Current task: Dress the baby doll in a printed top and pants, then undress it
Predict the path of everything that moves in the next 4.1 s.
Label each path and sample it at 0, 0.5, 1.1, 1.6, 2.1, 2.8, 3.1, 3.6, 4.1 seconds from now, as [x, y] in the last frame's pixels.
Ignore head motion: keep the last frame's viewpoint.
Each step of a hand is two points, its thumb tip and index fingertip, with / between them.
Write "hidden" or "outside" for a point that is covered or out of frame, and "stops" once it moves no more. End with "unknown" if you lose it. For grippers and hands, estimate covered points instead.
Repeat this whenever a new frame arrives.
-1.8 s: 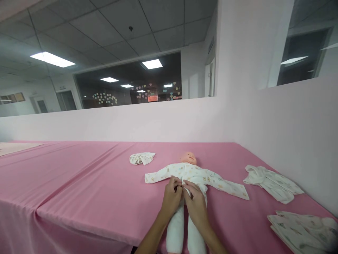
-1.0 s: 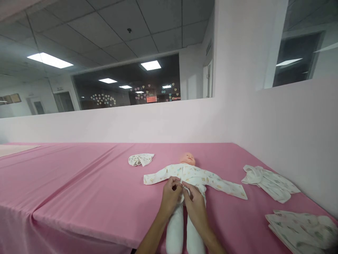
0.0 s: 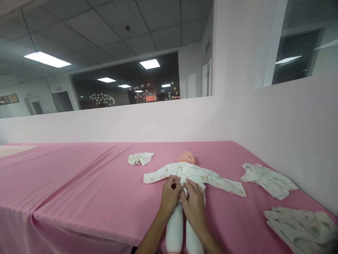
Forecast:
baby doll: [185, 189] [185, 189] [185, 189] [185, 189] [185, 189] [186, 188] [185, 183] [188, 173] [187, 172]
printed baby top: [185, 176] [185, 175] [185, 176] [185, 176] [186, 177] [186, 181] [185, 177] [188, 165] [186, 163]
left hand: [180, 184]/[180, 180] [181, 183]/[182, 183] [182, 182]/[182, 189] [179, 182]/[181, 188] [178, 182]/[176, 180] [175, 172]/[175, 175] [174, 171]/[174, 172] [178, 157]/[180, 161] [177, 158]/[179, 162]
right hand: [184, 189]/[182, 183] [185, 186]/[183, 185] [186, 185]/[184, 186] [184, 185]/[183, 183] [187, 194]/[186, 186] [202, 175]/[199, 177] [199, 172]/[197, 172] [199, 160]/[197, 162] [199, 160]/[195, 162]

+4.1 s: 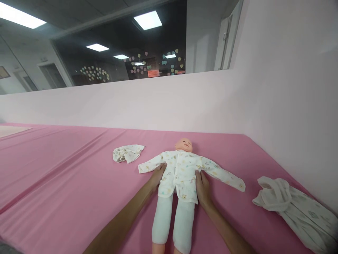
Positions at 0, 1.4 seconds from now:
printed baby pants: [127, 153] [133, 163]
left hand: [168, 163]/[171, 167] [133, 157]/[131, 161]
right hand: [196, 170]/[192, 170] [199, 172]/[197, 177]

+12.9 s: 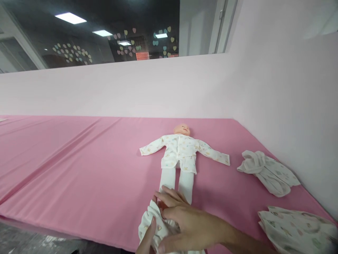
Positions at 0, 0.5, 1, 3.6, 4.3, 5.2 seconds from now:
printed baby pants: [161, 229] [165, 226] [174, 214] [172, 216] [189, 200] [196, 206]
left hand: [156, 214]/[168, 206] [161, 218]/[173, 204] [163, 225]/[169, 211] [160, 206]/[152, 196] [161, 207]/[160, 202] [187, 180]/[175, 186]
right hand: [166, 245]/[162, 233] [169, 223]/[170, 223] [181, 189]/[186, 190] outside/[178, 252] [213, 199]/[210, 196] [188, 176]/[181, 175]

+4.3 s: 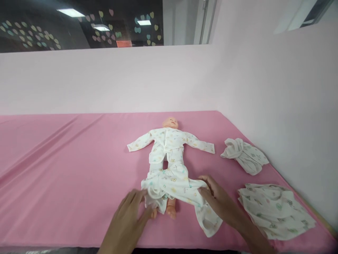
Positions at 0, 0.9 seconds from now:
printed baby pants: [178, 189] [184, 193]
left hand: [151, 200]/[151, 195] [175, 170]/[164, 178]
right hand: [200, 185]/[197, 183] [175, 167]/[169, 167]

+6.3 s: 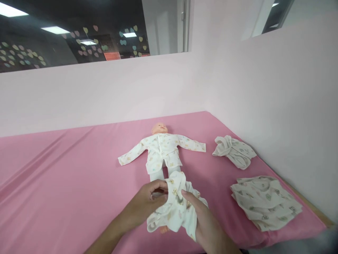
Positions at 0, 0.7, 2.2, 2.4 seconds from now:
printed baby pants: [177, 203] [175, 216] [184, 208] [188, 207]
left hand: [168, 194]/[174, 191] [175, 187]/[181, 191] [177, 190]/[186, 190] [187, 220]/[190, 192]
right hand: [179, 190]/[169, 189] [175, 205]/[177, 221] unknown

